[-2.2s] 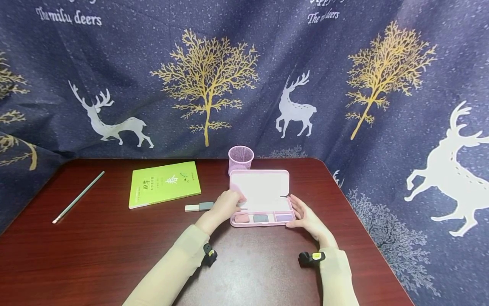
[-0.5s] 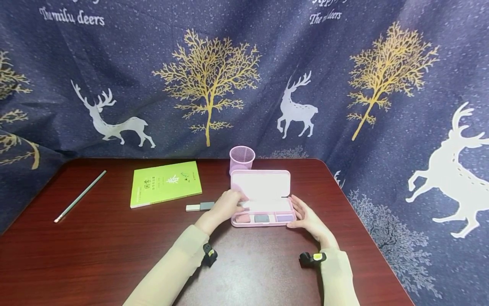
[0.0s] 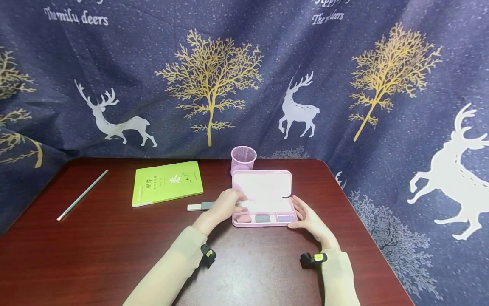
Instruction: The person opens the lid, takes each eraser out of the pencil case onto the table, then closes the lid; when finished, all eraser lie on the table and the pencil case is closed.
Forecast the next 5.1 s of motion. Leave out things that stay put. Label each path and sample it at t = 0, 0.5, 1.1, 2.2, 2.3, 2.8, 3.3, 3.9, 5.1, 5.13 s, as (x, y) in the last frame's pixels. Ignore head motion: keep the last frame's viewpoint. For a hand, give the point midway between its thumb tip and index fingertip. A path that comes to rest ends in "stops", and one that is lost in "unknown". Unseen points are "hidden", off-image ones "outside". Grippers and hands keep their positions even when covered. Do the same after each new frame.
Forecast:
white eraser: (242, 204) (233, 203) (212, 202) (178, 208) (178, 208) (179, 208) (179, 208) hidden (177, 209) (177, 209)
left hand: (245, 205) (234, 205) (213, 204) (178, 209) (178, 210) (178, 210) (179, 209) (196, 203) (263, 208) (265, 209)

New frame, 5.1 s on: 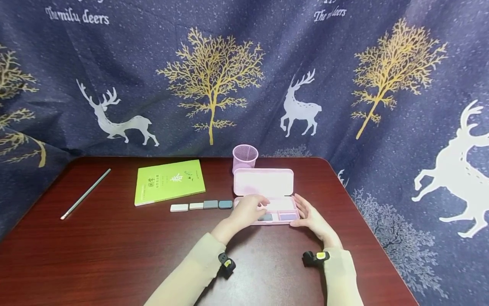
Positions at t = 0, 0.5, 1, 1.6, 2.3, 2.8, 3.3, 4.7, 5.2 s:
left hand: (267, 208) (283, 215) (291, 216) (287, 221) (290, 218) stops

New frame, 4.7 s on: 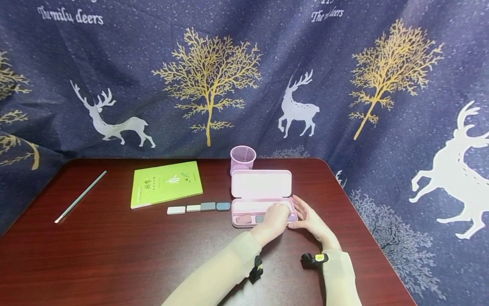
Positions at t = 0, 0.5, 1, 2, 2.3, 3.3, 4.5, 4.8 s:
purple eraser: (292, 218) (292, 218) (292, 218) (290, 216) (284, 210) (227, 209) (222, 219) (222, 219)
left hand: (285, 219) (285, 218) (286, 218) (291, 215) (284, 211) (228, 208) (222, 218) (222, 217)

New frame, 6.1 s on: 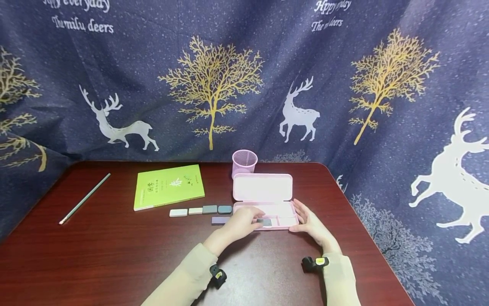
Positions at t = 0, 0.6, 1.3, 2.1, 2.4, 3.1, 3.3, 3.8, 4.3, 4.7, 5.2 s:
gray eraser: (265, 222) (265, 222) (268, 222) (269, 222) (269, 222) (268, 222) (267, 220) (252, 212) (230, 209) (215, 213) (203, 217)
left hand: (263, 220) (268, 225) (269, 225) (267, 220) (267, 221) (269, 222) (269, 220) (254, 211) (232, 209) (218, 210) (207, 215)

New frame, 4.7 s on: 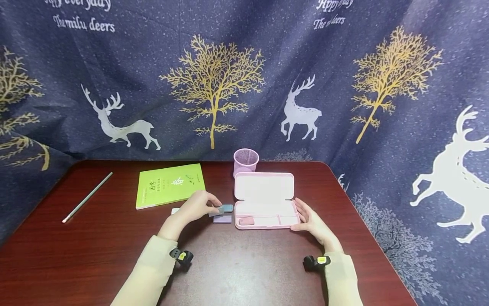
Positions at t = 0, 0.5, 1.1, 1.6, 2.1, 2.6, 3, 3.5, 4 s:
gray eraser: (216, 212) (205, 216) (203, 221) stops
left hand: (219, 209) (208, 214) (206, 219) (206, 218) (206, 218) (207, 217) (216, 211) (231, 213) (245, 220)

